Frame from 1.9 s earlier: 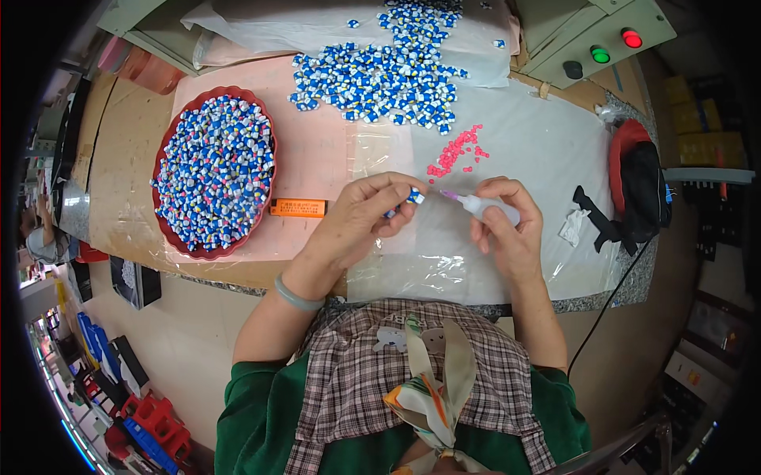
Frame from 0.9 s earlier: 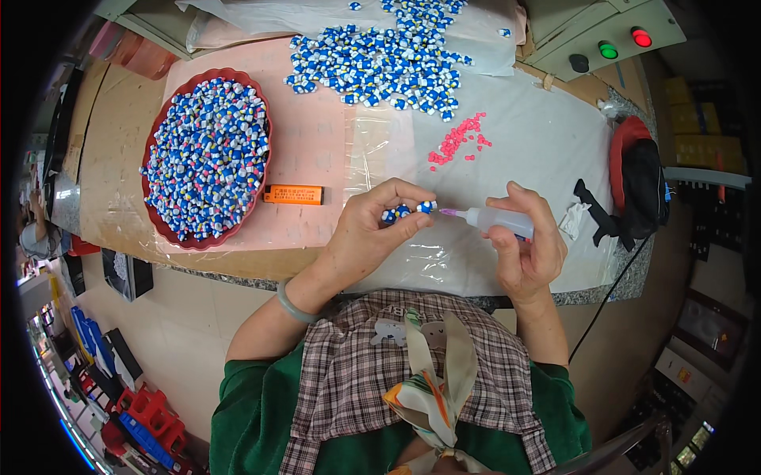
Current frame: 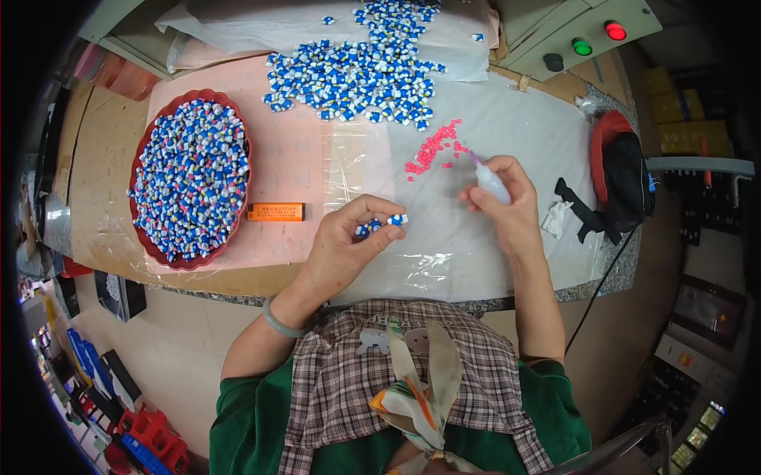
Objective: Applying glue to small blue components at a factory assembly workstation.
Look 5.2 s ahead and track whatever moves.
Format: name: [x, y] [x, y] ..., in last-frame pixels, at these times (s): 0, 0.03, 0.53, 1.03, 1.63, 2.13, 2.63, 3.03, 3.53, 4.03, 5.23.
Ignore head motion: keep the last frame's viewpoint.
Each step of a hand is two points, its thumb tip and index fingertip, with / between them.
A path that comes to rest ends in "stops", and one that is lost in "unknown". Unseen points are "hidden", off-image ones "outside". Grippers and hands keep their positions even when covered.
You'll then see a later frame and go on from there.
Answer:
small glue bottle with purple needle tip: [491, 183] [491, 182] [457, 174] [465, 189] [445, 214] [448, 208] [466, 202] [440, 197] [444, 196] [457, 187] [482, 211]
bunch of small blue-and-white components: [380, 224] [381, 224] [385, 228] [384, 223] [393, 225] [387, 215] [407, 127] [398, 127] [388, 128] [361, 191] [374, 219]
left hand: [398, 232]/[400, 214] [398, 232]/[400, 214] [400, 238]/[402, 219] [403, 231]/[406, 213] [408, 232]/[410, 211] [406, 221]/[410, 204] [427, 133]/[425, 122] [411, 127]/[420, 118] [387, 134]/[391, 120] [355, 187]/[366, 172] [392, 226]/[394, 207]
right hand: [476, 189]/[485, 167] [472, 187]/[480, 165] [453, 174]/[454, 160] [440, 200]/[440, 195] [419, 223]/[421, 222] [417, 210]/[428, 211] [437, 206]/[445, 207] [420, 202]/[428, 193] [422, 204]/[430, 196] [446, 191]/[449, 176] [482, 213]/[491, 169]

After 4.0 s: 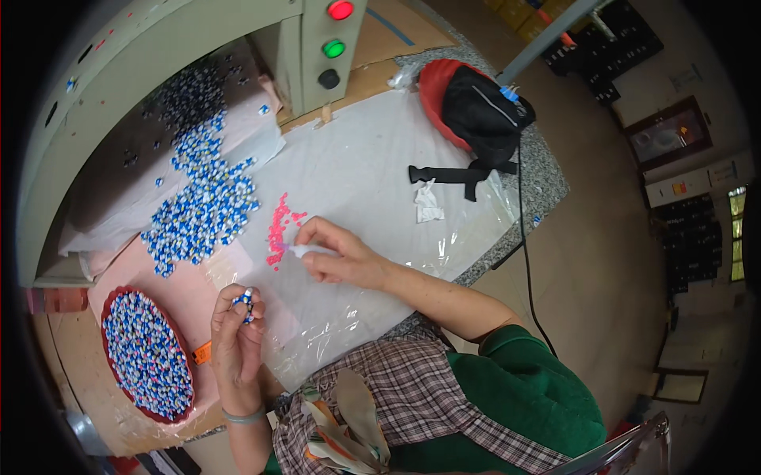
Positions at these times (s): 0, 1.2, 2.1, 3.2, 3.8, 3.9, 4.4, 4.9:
small glue bottle with purple needle tip: [312, 252] [316, 271] [306, 294] [294, 258] [316, 272] [315, 279] [312, 292] [306, 291]
bunch of small blue-and-white components: [245, 304] [268, 317] [275, 317] [274, 325] [277, 321] [278, 321] [285, 322] [270, 320]
left hand: [239, 305]/[240, 289] [281, 315]/[275, 300] [288, 314]/[280, 300] [286, 323]/[281, 310] [288, 318]/[282, 304] [289, 319]/[281, 305] [293, 320]/[285, 307] [276, 319]/[270, 306]
right hand: [304, 261]/[301, 247] [312, 275]/[303, 233] [304, 307]/[287, 267] [287, 263]/[280, 256] [302, 293]/[296, 291] [302, 299]/[296, 299] [301, 307]/[289, 287] [296, 300]/[282, 277]

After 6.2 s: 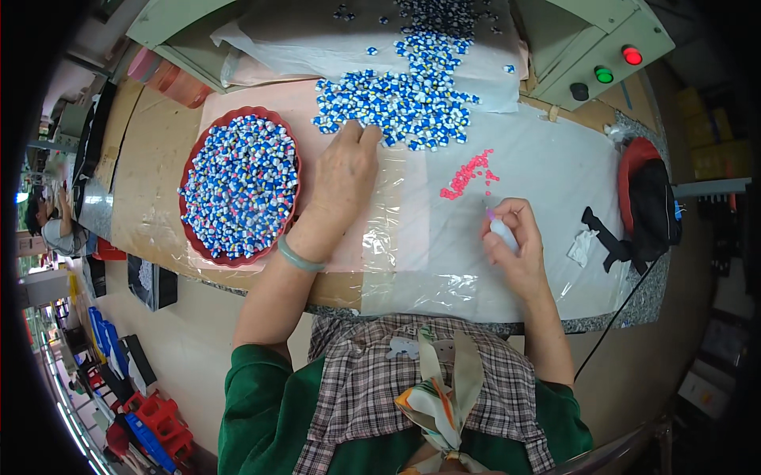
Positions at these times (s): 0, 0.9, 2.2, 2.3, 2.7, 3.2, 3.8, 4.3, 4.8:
small glue bottle with purple needle tip: [503, 234] [522, 231] [491, 255] [492, 256] [528, 222] [499, 201] [533, 199] [526, 207] [509, 233]
left hand: [368, 150]/[370, 145] [431, 246]/[437, 231] [433, 251]/[440, 233] [433, 251]/[440, 233] [425, 245]/[431, 232] [426, 248]/[431, 236] [424, 249]/[431, 238] [424, 248]/[430, 236] [431, 249]/[436, 236]
right hand: [487, 234]/[493, 214] [512, 231]/[522, 206] [476, 262]/[500, 228] [478, 261]/[501, 226] [517, 227]/[527, 208] [499, 204]/[495, 187] [521, 200]/[519, 191] [523, 210]/[523, 198] [482, 237]/[492, 231]

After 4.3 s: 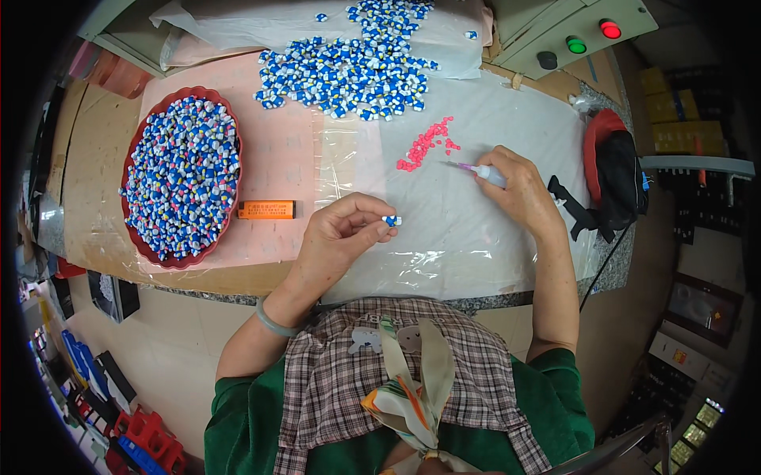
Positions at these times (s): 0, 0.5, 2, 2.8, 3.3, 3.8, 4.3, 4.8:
small glue bottle with purple needle tip: [490, 176] [475, 205] [459, 202] [470, 198] [482, 206] [474, 221] [460, 227] [489, 175]
bunch of small blue-and-white components: [391, 221] [397, 220] hidden [374, 169] [378, 214] [381, 217] [381, 218] [370, 217]
left hand: [383, 226]/[389, 212] [390, 226]/[395, 212] [371, 129]/[366, 111] [366, 169]/[376, 161] [389, 223]/[396, 201] [392, 226]/[401, 204] [392, 226]/[401, 208] [381, 223]/[387, 205]
right hand: [486, 180]/[486, 167] [446, 210]/[456, 203] [430, 205]/[439, 201] [465, 200]/[464, 180] [476, 204]/[485, 170] [472, 220]/[484, 180] [446, 230]/[470, 190] [473, 180]/[482, 165]

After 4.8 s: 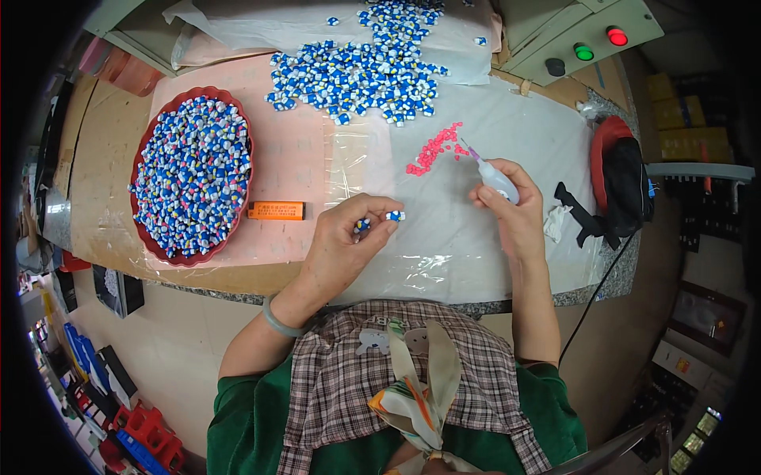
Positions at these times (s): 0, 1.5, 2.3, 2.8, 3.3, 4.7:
small glue bottle with purple needle tip: [497, 180] [492, 171] [466, 200] [462, 203] [461, 202] [443, 211]
bunch of small blue-and-white components: [379, 220] [385, 223] [389, 222] [385, 218] [386, 219] [402, 225]
right hand: [482, 185]/[491, 171] [472, 178]/[470, 182] [444, 201]/[443, 197] [435, 213]/[431, 208] [432, 209]/[429, 202] [409, 221]/[423, 212]

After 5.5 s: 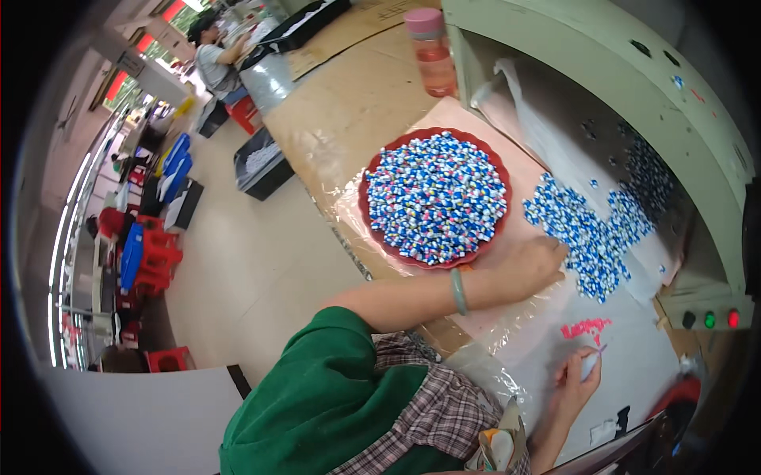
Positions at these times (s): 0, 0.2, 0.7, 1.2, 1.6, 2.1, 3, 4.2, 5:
small glue bottle with purple needle tip: [589, 365] [588, 362] [579, 360] [588, 357] [597, 357] [594, 359] [584, 376] [591, 364] [569, 342]
bunch of small blue-and-white components: hidden hidden hidden [555, 309] [556, 321] [547, 325] [529, 333] [518, 328] [518, 330]
left hand: [558, 275]/[558, 259] [548, 269]/[550, 257] [549, 276]/[553, 269] [555, 299]/[562, 309] [552, 315]/[562, 319] [550, 325]/[558, 326] [533, 343]/[543, 335] [522, 336]/[530, 330] [519, 338]/[530, 331]
right hand: [572, 354]/[576, 353] [574, 353]/[579, 352] [586, 354]/[586, 345] [598, 359]/[596, 353] [601, 355]/[602, 347] [614, 358]/[608, 345] [586, 379]/[604, 359] [578, 363]/[593, 354] [568, 340]/[577, 332]

